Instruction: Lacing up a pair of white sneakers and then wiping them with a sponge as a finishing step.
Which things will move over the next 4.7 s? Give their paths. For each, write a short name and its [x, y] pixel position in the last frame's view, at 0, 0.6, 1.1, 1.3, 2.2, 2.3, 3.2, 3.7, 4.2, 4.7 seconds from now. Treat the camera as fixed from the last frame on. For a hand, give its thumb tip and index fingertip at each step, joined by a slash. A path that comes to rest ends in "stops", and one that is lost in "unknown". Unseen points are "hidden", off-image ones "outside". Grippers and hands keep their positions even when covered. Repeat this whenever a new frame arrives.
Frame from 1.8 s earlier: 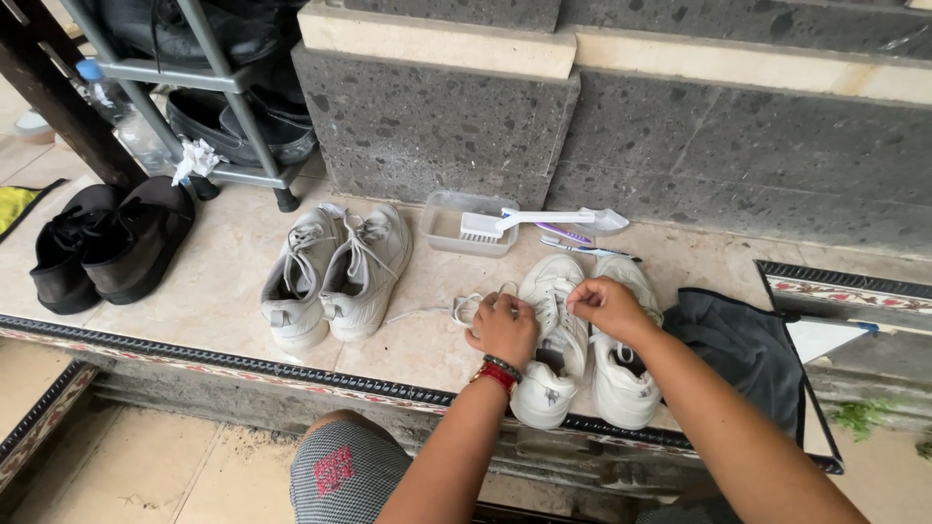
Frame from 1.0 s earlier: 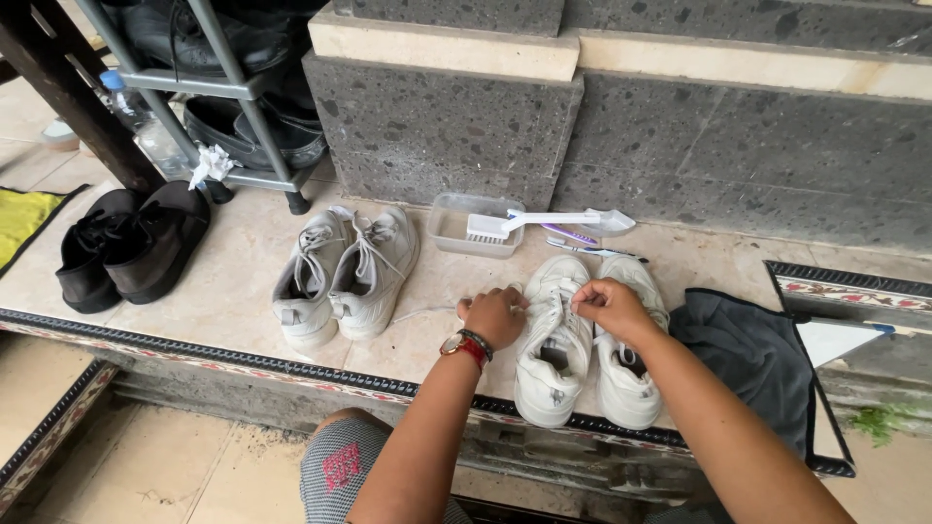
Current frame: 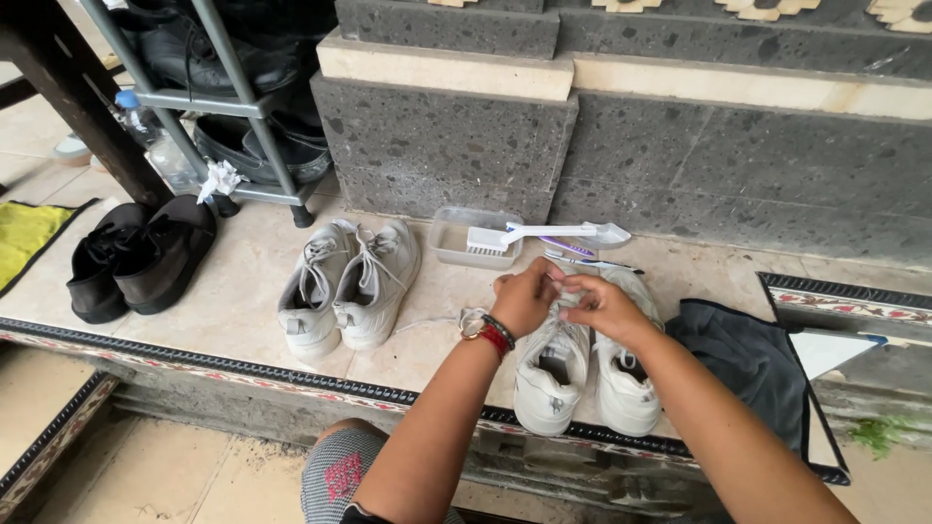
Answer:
white shoelace: [555, 295] [529, 281] [530, 295] [532, 301] [544, 313] [549, 310] [551, 304] [558, 302] stops
left hand: [556, 286]/[557, 280] [460, 271]/[465, 265] [476, 289]/[479, 273] [521, 302]/[518, 275] [540, 319]/[539, 308] [543, 320]/[542, 319] [543, 331]/[535, 322] [555, 294]/[556, 305] [560, 319]/[561, 316] [560, 315]/[556, 314]
right hand: [561, 318]/[561, 284] [592, 279]/[593, 279] [561, 293]/[571, 249] [542, 299]/[539, 283] [555, 310]/[550, 294] [554, 306]/[550, 290] [581, 328]/[577, 305] stops

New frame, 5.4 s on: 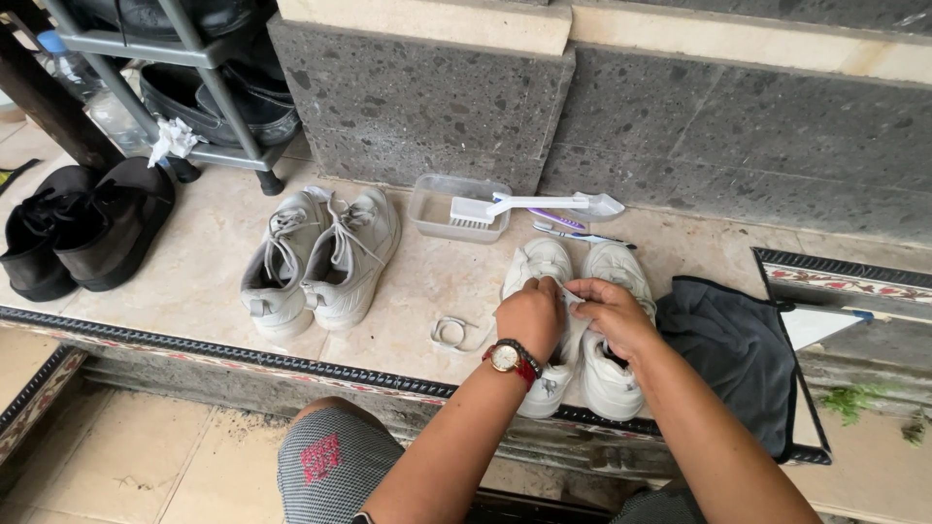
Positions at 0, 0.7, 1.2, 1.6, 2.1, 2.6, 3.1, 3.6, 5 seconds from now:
left hand: [553, 300]/[548, 301] [552, 299]/[551, 301] [545, 311]/[541, 283] [540, 315]/[534, 288] [539, 311]/[524, 280] [539, 313]/[522, 281] [538, 314]/[523, 285] [539, 298]/[532, 285] [536, 298]/[536, 294]
right hand: [574, 311]/[566, 284] [571, 294]/[567, 287] [628, 258]/[628, 260] [659, 251]/[670, 232] [579, 303]/[574, 296] [645, 250]/[646, 253] [577, 299]/[575, 294] stops

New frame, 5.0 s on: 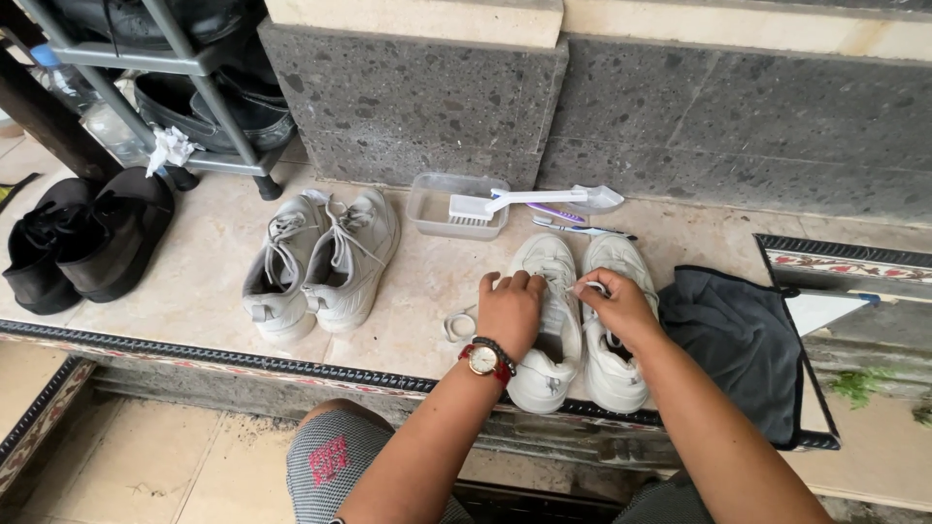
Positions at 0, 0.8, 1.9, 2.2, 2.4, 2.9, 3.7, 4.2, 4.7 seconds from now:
white shoelace: [562, 288] [558, 288] [587, 296] [591, 309] [572, 296] [538, 288] stops
left hand: [537, 293]/[537, 290] [535, 319]/[526, 299] [525, 311]/[520, 304] [518, 306]/[514, 297] [516, 305]/[513, 295] [514, 305]/[513, 287] [513, 308]/[513, 287] [516, 291]/[525, 289] [495, 281]/[502, 285]
right hand: [578, 289]/[573, 283] [572, 290]/[571, 285] [718, 195]/[718, 181] [676, 172]/[685, 152] [623, 214]/[621, 202] [542, 289]/[543, 272] [541, 303]/[540, 286] [543, 302]/[540, 284] [552, 305]/[548, 281]

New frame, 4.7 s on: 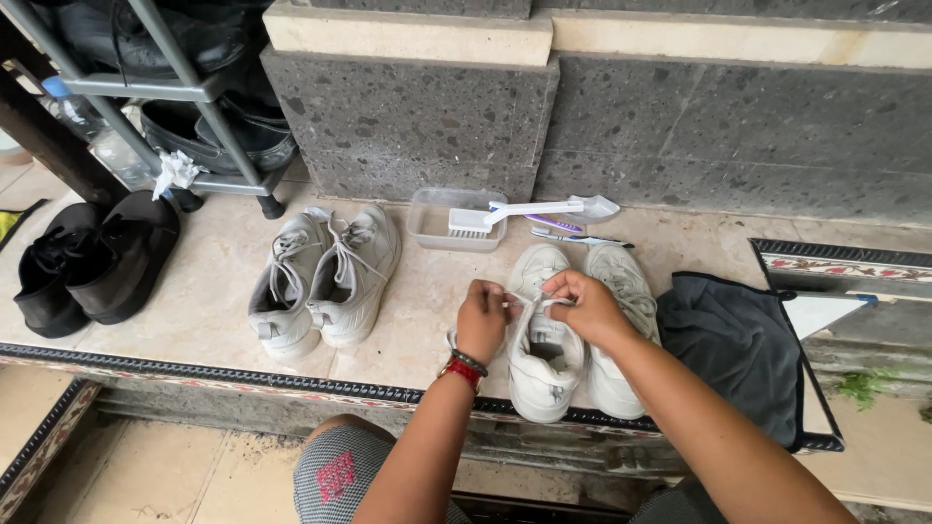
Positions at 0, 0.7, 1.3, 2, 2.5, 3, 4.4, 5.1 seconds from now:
left hand: [494, 290]/[501, 294] [520, 314]/[513, 304] [490, 316]/[489, 314] [482, 315]/[480, 293] [485, 305]/[487, 305] [452, 319]/[446, 306] [516, 304]/[522, 298] [521, 280]/[513, 270]
right hand: [550, 313]/[545, 289] [586, 284]/[590, 272] [578, 297]/[585, 284] [575, 307]/[574, 289] [575, 311]/[575, 288] [572, 309]/[573, 289] [561, 326]/[557, 296] [562, 325]/[559, 296]

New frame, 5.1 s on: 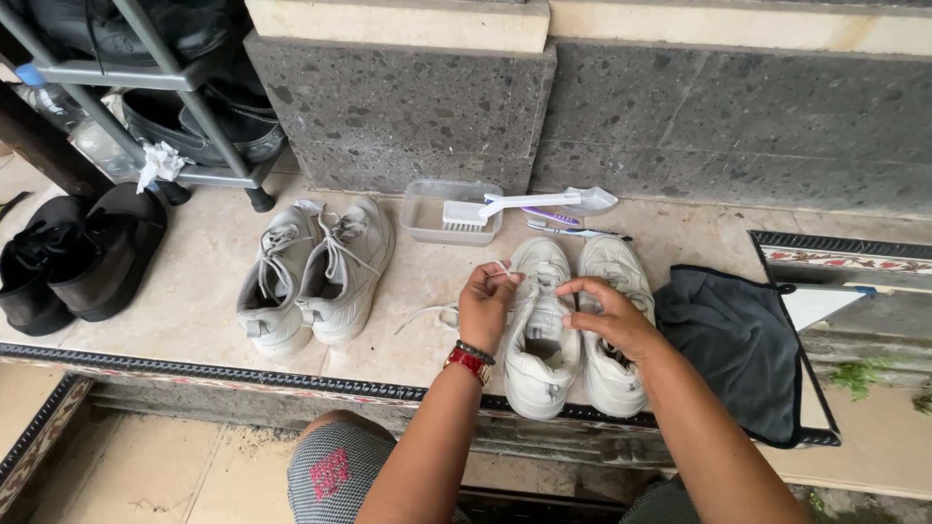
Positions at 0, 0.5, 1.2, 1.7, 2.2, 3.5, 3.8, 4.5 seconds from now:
white shoelace: [524, 285] [506, 288] [565, 272] [540, 279] [537, 280] [558, 283] [557, 277] [544, 273]
left hand: [517, 275]/[509, 265] [426, 264]/[410, 256] [582, 302]/[576, 276] [511, 251]/[488, 245] [482, 259]/[477, 266] [573, 289]/[564, 290] [567, 283]/[566, 287] [490, 255]/[494, 260]
right hand: [559, 322]/[556, 292] [558, 322]/[556, 293] [567, 308]/[570, 302] [575, 295]/[572, 303] [590, 279]/[586, 283] [573, 291]/[570, 286] [571, 297]/[569, 293] [600, 281]/[602, 268]

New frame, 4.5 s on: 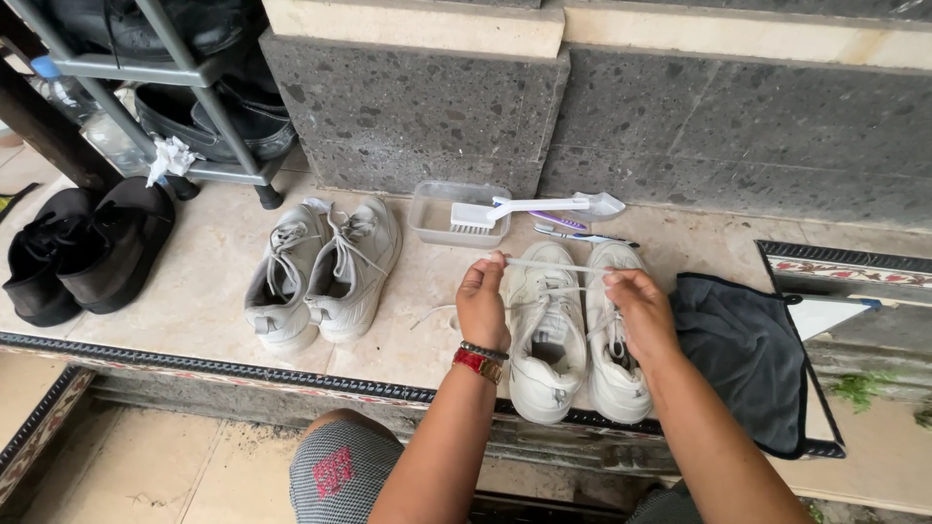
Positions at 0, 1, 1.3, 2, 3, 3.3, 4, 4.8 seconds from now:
white shoelace: [550, 277] [565, 288] [562, 285] [563, 292] [491, 269] [544, 286] [563, 299] [566, 297]
left hand: [498, 257]/[502, 262] [578, 293]/[570, 296] [566, 287]/[558, 294] [565, 291]/[554, 277] [385, 216]/[373, 211] [530, 257]/[531, 253] [556, 311]/[558, 302] [559, 316]/[558, 302]
right hand: [607, 286]/[609, 273] [583, 293]/[581, 292] [574, 306]/[573, 302] [575, 303]/[571, 299] [563, 326]/[580, 307] [582, 312]/[579, 306] stops

